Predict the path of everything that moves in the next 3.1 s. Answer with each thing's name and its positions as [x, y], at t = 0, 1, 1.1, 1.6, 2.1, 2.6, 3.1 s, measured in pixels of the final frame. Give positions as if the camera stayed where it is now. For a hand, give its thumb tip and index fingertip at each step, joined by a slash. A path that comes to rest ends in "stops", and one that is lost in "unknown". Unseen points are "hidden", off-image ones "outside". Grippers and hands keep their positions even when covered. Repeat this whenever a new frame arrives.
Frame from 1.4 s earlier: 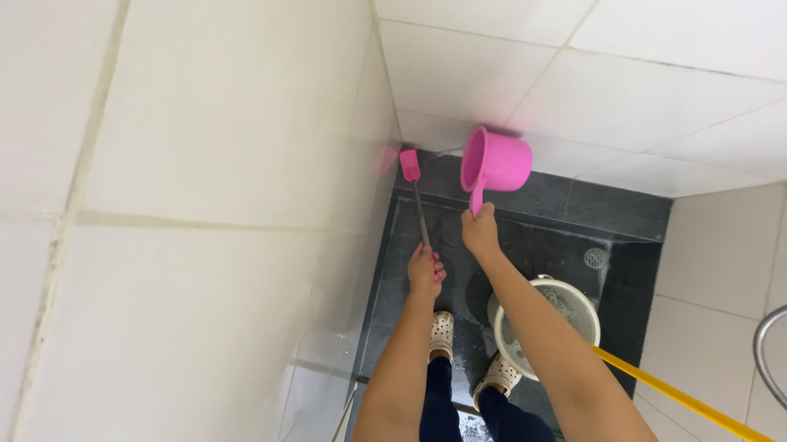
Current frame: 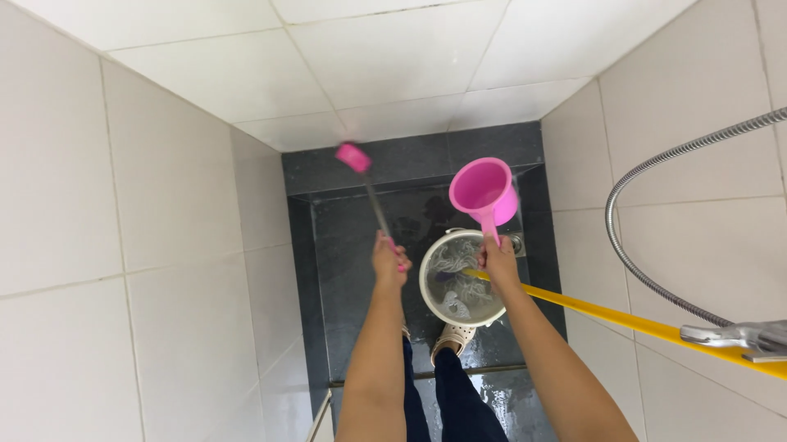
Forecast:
pink long-handled scrub brush: [373, 199] [404, 200] [432, 200] [462, 183] [515, 139] [428, 206] [419, 233]
pink plastic water dipper: [484, 195] [476, 184] [481, 189] [517, 179] [548, 184] [546, 208] [526, 257]
left hand: [382, 237]/[381, 228] [412, 249]/[411, 235] [426, 251]/[422, 235] [432, 223]/[434, 209] [492, 180]/[495, 168] [392, 237]/[399, 223] [406, 284]/[410, 283]
right hand: [487, 234]/[487, 241] [472, 218]/[471, 229] [472, 220]/[472, 232] [481, 208]/[492, 217] [526, 212]/[531, 221] [519, 241]/[520, 253] [539, 306]/[526, 316]

